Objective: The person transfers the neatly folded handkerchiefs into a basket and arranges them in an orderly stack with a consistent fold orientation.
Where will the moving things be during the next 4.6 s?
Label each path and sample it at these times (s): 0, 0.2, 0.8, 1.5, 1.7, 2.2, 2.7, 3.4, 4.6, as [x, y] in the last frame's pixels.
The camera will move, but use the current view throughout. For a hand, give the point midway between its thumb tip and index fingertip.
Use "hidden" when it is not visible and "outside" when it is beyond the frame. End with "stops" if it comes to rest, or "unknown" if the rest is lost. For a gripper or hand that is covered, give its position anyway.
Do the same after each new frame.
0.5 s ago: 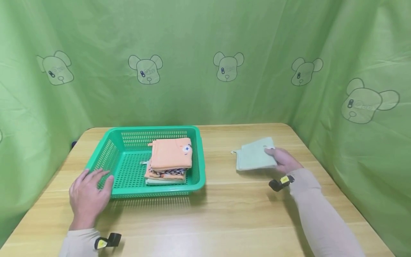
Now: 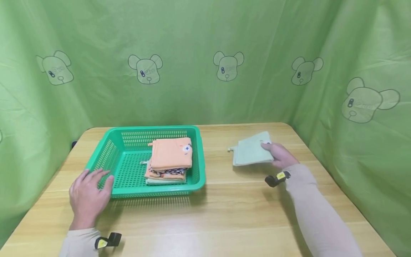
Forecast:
folded light green handkerchief: [252, 151] [250, 148] [247, 142] [239, 135] [236, 133] [227, 130] [218, 130] [208, 131] [189, 134]
right hand: [268, 144] [266, 142] [263, 136] [255, 127] [253, 126] [243, 122] [235, 122] [225, 123] [208, 125]

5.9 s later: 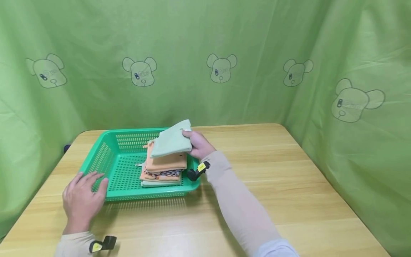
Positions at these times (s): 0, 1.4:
folded light green handkerchief: [172, 141] [164, 153]
right hand: [191, 130] [184, 142]

